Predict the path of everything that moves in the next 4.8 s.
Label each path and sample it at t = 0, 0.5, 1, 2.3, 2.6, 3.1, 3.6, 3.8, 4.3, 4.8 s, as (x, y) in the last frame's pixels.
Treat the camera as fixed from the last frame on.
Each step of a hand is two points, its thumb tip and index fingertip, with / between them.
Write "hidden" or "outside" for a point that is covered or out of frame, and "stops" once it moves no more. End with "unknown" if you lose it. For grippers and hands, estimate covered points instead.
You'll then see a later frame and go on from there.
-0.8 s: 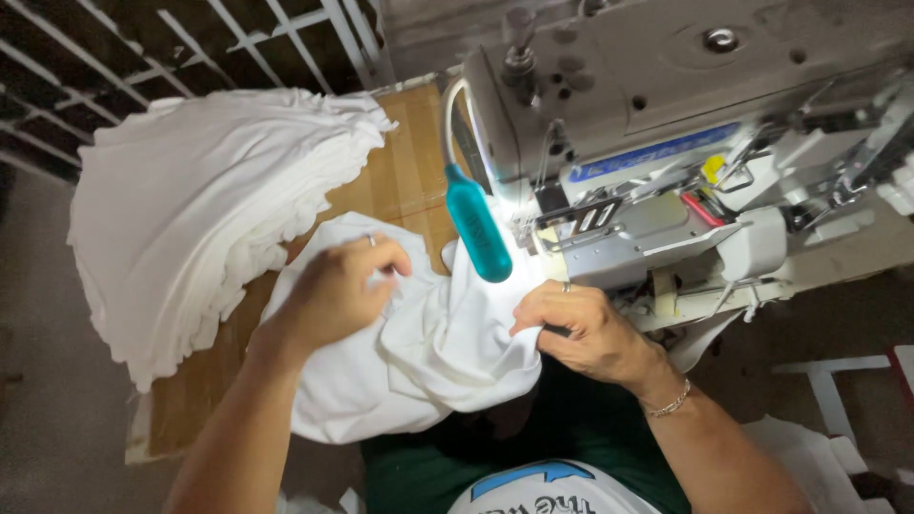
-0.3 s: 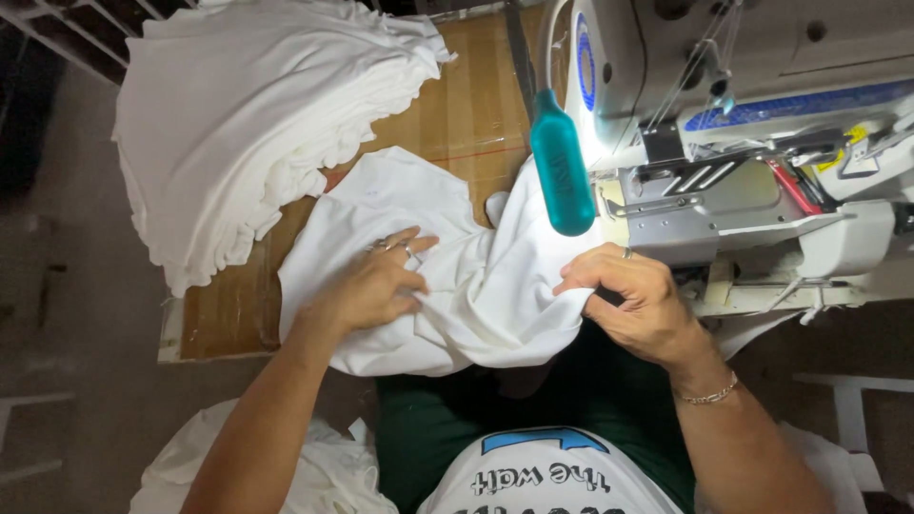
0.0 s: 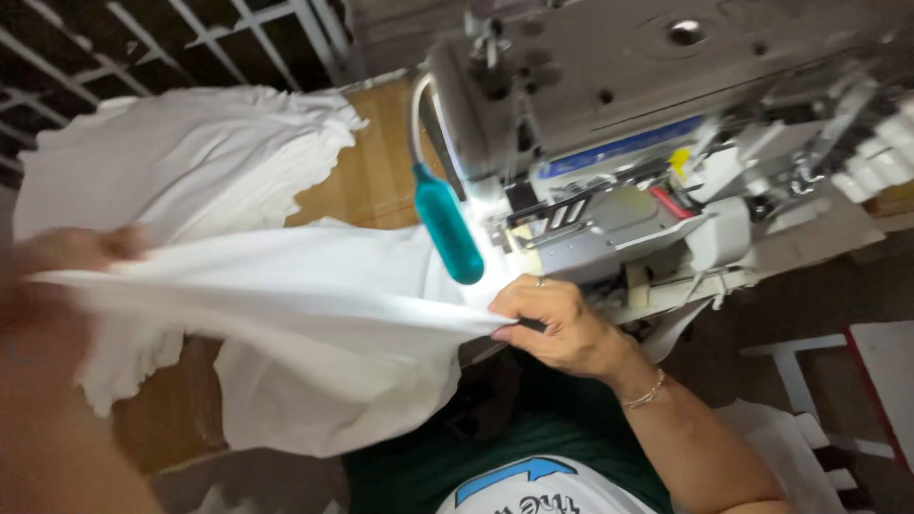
white garment: (336, 321) (340, 310) (360, 321) (340, 302) (337, 305) (336, 304) (320, 306) (316, 305) (314, 299) (304, 308)
left hand: (126, 231)/(114, 290) (149, 248)/(154, 251) (317, 275)/(300, 288) (495, 337)/(482, 322) (506, 342)/(497, 302) (490, 315)/(486, 267) (484, 291)/(467, 247) (481, 294)/(475, 254) (480, 289)/(472, 256) (454, 265)/(461, 238)
right hand: (492, 333)/(494, 323) (507, 335)/(504, 325) (505, 335)/(504, 325) (498, 333)/(501, 331) (508, 327)/(500, 318) (518, 299)/(507, 295) (498, 276)/(499, 276) (502, 276)/(500, 276) (500, 267)/(499, 266) (501, 260)/(500, 255)

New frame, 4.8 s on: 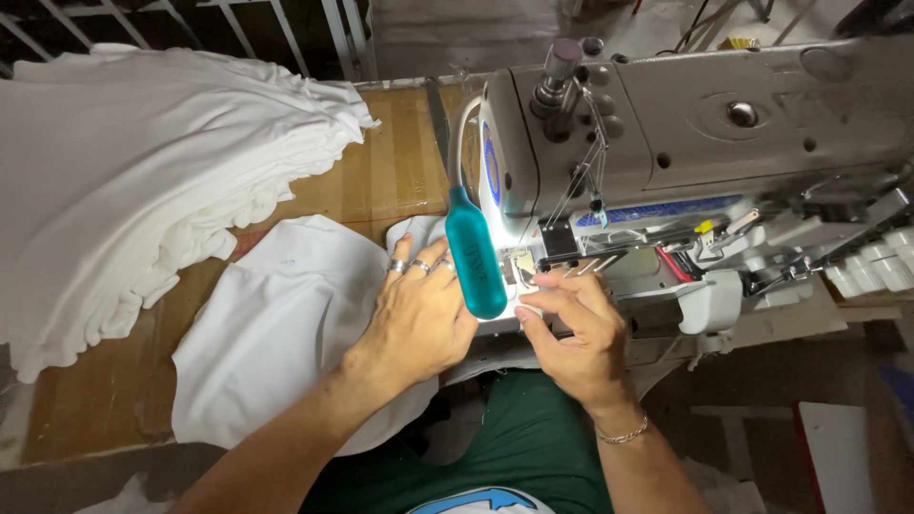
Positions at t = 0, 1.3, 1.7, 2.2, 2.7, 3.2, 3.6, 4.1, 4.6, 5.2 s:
white garment: (307, 321) (330, 346) (326, 351) (292, 358) (314, 362) (335, 373) (333, 368) (320, 369) (287, 405) (303, 387)
thin white fabric strip: hidden hidden (481, 354) (471, 422) (468, 377) hidden hidden hidden hidden hidden
left hand: (468, 298)/(479, 272) (463, 402)/(461, 383) (461, 388)/(460, 385) (69, 280)/(72, 281) (118, 402)/(129, 365) outside outside (196, 503)/(190, 503) outside (105, 409)/(100, 409)
right hand: (520, 304)/(521, 299) (491, 370)/(501, 361) (487, 365)/(473, 322) (458, 466)/(486, 487) (478, 351)/(482, 355) (455, 357)/(455, 334) (436, 285)/(466, 258) (426, 268)/(429, 237) (463, 338)/(464, 324) (466, 348)/(465, 325)

